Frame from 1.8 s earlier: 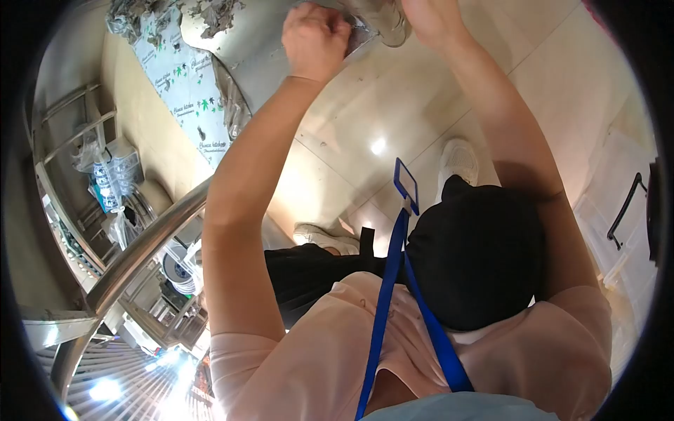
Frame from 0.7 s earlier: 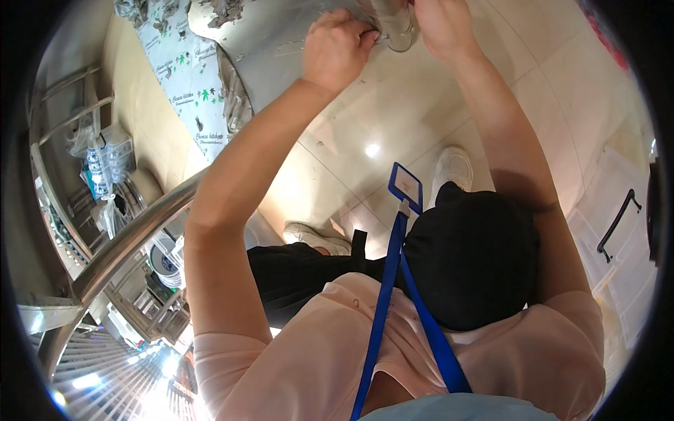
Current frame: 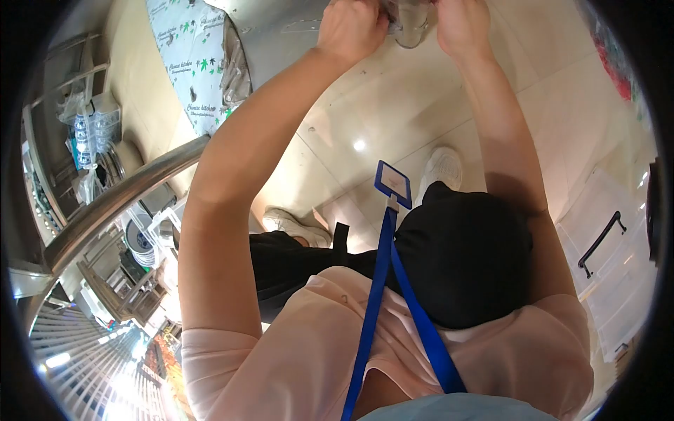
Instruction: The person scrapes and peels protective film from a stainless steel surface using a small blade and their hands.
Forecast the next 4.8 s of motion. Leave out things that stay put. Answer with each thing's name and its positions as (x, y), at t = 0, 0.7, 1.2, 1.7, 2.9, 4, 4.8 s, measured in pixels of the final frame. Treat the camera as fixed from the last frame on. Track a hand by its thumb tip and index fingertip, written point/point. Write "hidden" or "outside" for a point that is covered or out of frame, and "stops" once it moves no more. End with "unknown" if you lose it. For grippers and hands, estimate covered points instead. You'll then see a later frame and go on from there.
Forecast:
small metal blade: hidden outside (216, 4) (235, 7) (364, 32) (370, 26) (379, 23)
left hand: (378, 13)/(375, 11) outside outside/(221, 1) (245, 1)/(240, 5) (356, 19)/(354, 22) (361, 13)/(360, 17) (367, 11)/(365, 15)
right hand: outside (324, 84)/(329, 70) (308, 82)/(318, 46) (343, 46)/(350, 64) (377, 40)/(362, 41) (379, 33)/(365, 36) (388, 26)/(372, 28)

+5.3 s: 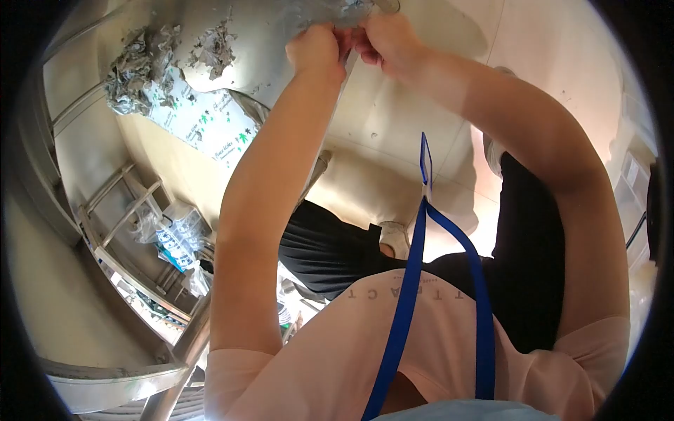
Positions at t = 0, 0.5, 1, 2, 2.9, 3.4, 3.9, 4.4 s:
small metal blade: (347, 23) (350, 18) (346, 13) (353, 20) (331, 30) (334, 31) hidden hidden
left hand: (330, 27)/(332, 26) (333, 22)/(335, 21) (330, 21)/(332, 21) (332, 32)/(342, 21) (319, 48)/(321, 33) (320, 53)/(322, 35) (323, 53)/(325, 44) (333, 42)/(335, 30)
right hand: (361, 19)/(352, 27) (366, 17)/(356, 27) (364, 19)/(355, 24) (370, 21)/(369, 33) (348, 46)/(349, 37) (352, 44)/(352, 37) (350, 42)/(348, 34) (368, 26)/(364, 20)

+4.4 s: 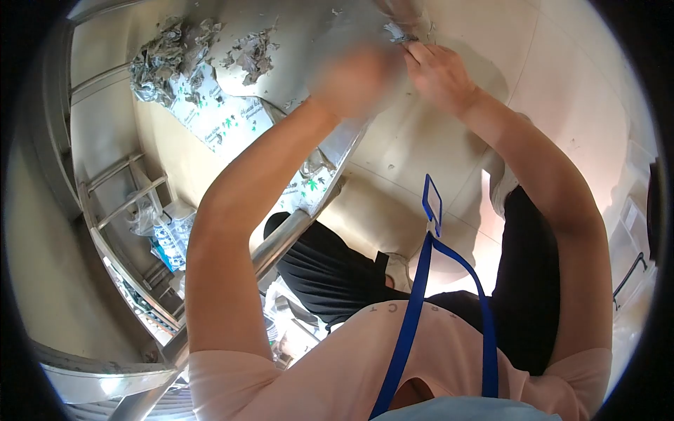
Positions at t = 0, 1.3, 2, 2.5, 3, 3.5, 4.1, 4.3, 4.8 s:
small metal blade: hidden (383, 50) (382, 57) (381, 52) (377, 55) (377, 59) (371, 55) (368, 54) (366, 51)
left hand: (376, 72)/(380, 61) (370, 72)/(371, 66) (365, 75)/(367, 70) (367, 74)/(366, 72) (366, 77)/(364, 73) (367, 82)/(364, 80) (359, 79)/(358, 73) (358, 81)/(357, 78) (354, 79)/(355, 74)
right hand: (411, 63)/(409, 56) (404, 65)/(394, 51) (403, 67)/(395, 56) (403, 64)/(398, 58) (398, 66)/(395, 60) (397, 67)/(392, 62) (393, 74)/(390, 68) (390, 71)/(388, 64) (389, 69)/(385, 63)

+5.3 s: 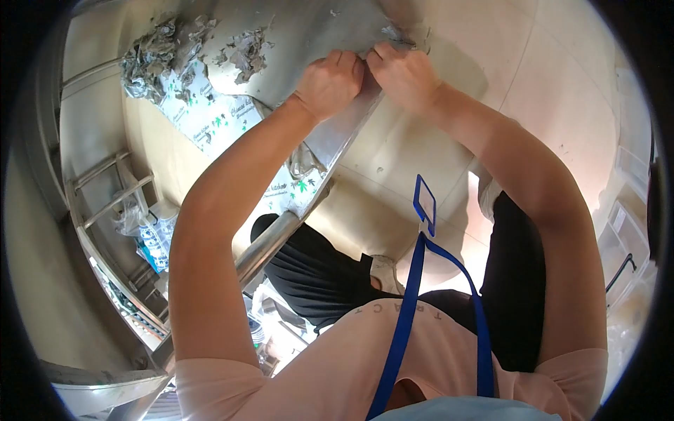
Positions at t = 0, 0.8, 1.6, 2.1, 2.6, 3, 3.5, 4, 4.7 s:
small metal blade: (363, 55) (370, 64) (386, 74) (392, 55) (390, 63) (391, 62) (395, 62) (390, 58) (391, 49)
left hand: (349, 82)/(350, 76) (352, 81)/(352, 76) (374, 87)/(382, 81) (374, 36)/(362, 31) (368, 66)/(369, 76) (374, 52)/(377, 57) (379, 53)/(379, 56) (375, 52)/(378, 53) (373, 36)/(376, 40)
right hand: (386, 75)/(383, 67) (389, 76)/(385, 69) (392, 68)/(394, 75) (402, 61)/(403, 69) (406, 58)/(408, 67) (404, 68)/(405, 74) (408, 67)/(410, 76) (403, 60)/(406, 69) (403, 57)/(402, 67)

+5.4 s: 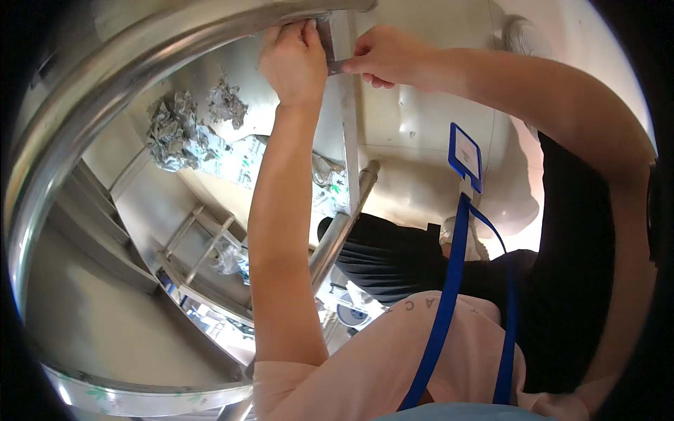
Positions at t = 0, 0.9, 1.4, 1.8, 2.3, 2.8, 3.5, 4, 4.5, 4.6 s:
small metal blade: (335, 68) (315, 35) (307, 32) (294, 35) (306, 30) (309, 25) (298, 69) (332, 38) outside hidden
left hand: (314, 23)/(307, 19) (293, 46)/(299, 47) (299, 29)/(305, 30) (302, 35)/(307, 36) (299, 30)/(306, 30) (297, 21)/(307, 19) (295, 74)/(307, 72) (301, 37)/(284, 19) (312, 49)/(304, 38) (299, 53)/(295, 43)
right hand: (342, 69)/(362, 73) (333, 33)/(345, 45) (307, 33)/(329, 47) (308, 36)/(329, 53) (311, 31)/(327, 51) (313, 22)/(325, 43) (323, 70)/(339, 74) (358, 40)/(370, 50) unknown

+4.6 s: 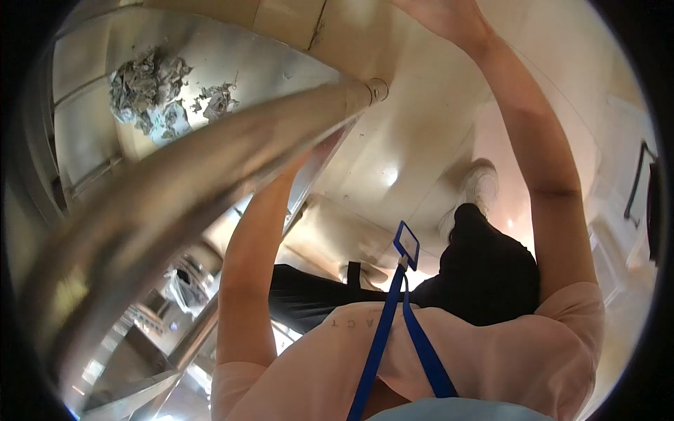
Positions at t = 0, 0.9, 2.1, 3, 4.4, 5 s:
small metal blade: hidden hidden (307, 109) (313, 117) (303, 135) (302, 132)
left hand: (322, 120)/(323, 108) (265, 123)/(269, 118) (306, 129)/(298, 127) (310, 133)/(299, 129) (293, 151)/(295, 146) (295, 151)/(295, 146)
right hand: outside (291, 110)/(294, 105) (302, 80)/(308, 80) (320, 97)/(320, 95) (299, 120)/(304, 117) (300, 116)/(306, 111)

